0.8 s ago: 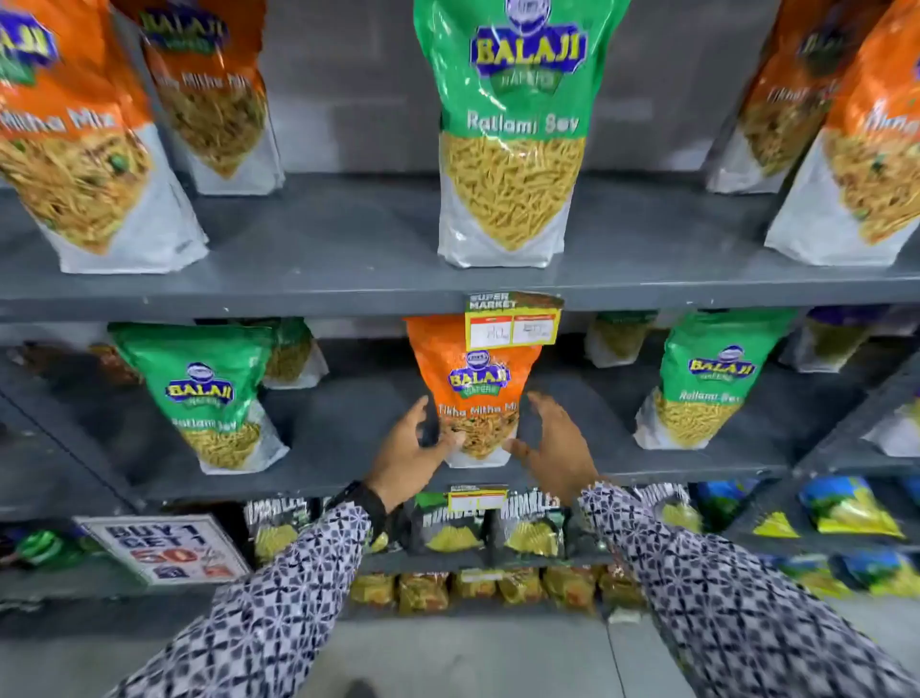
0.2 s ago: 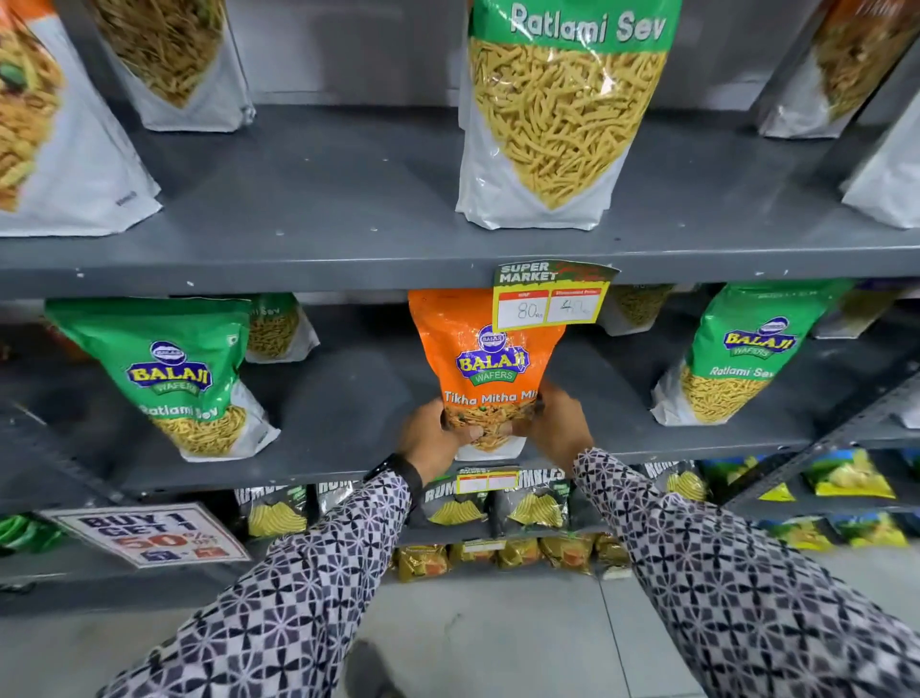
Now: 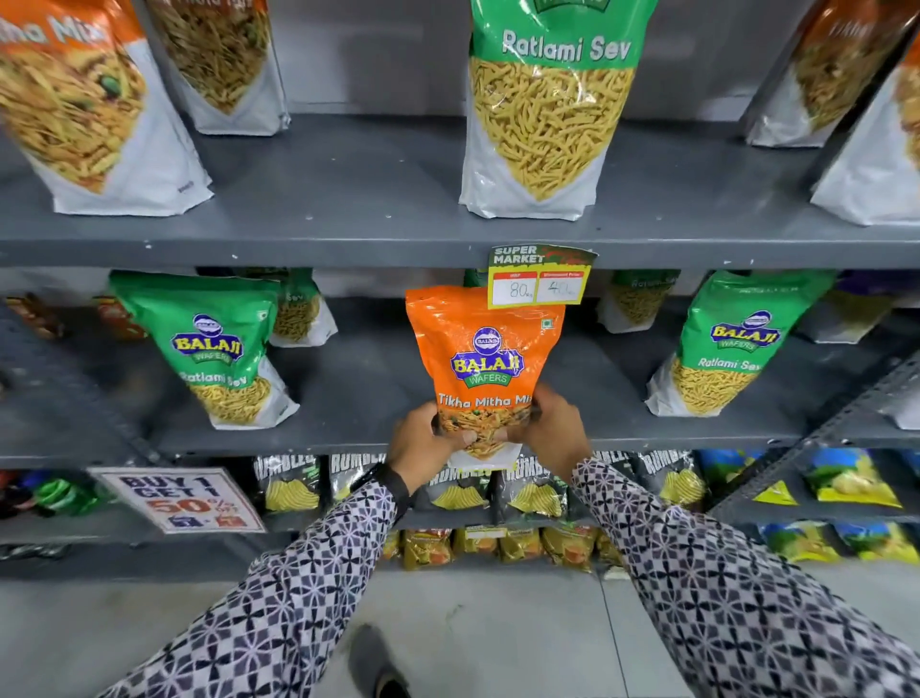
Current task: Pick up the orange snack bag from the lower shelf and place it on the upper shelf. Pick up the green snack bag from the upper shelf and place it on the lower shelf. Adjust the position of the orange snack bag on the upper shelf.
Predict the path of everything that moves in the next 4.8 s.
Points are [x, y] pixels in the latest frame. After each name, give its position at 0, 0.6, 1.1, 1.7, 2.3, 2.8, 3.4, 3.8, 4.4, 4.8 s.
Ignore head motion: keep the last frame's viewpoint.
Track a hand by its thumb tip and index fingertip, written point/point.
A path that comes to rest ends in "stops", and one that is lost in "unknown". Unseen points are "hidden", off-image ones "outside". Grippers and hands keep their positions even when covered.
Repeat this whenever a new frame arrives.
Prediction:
orange Balaji Tikha Mitha Mix bag: [484, 374] [436, 321] outside [309, 9] stops
green Balaji Ratlami Sev bag: [553, 72] [553, 72] [553, 72] [553, 72] [578, 24] [620, 124] [496, 358] [495, 357] [504, 353] [504, 353]
left hand: [476, 435]/[462, 418] [402, 444]/[394, 399] [309, 135]/[291, 85] [280, 93]/[228, 45] [544, 127]/[500, 67] [573, 279]/[520, 194] [471, 414]/[454, 373] [480, 406]/[459, 370] [460, 370]/[443, 346] [315, 193]/[297, 170]
right hand: [497, 439]/[514, 405] [457, 448]/[485, 385] [377, 126]/[388, 98] [407, 117]/[431, 54] [598, 120]/[630, 77] [642, 279]/[688, 213] [509, 413]/[531, 390] [515, 401]/[534, 377] [539, 375]/[555, 352] [476, 197]/[493, 144]

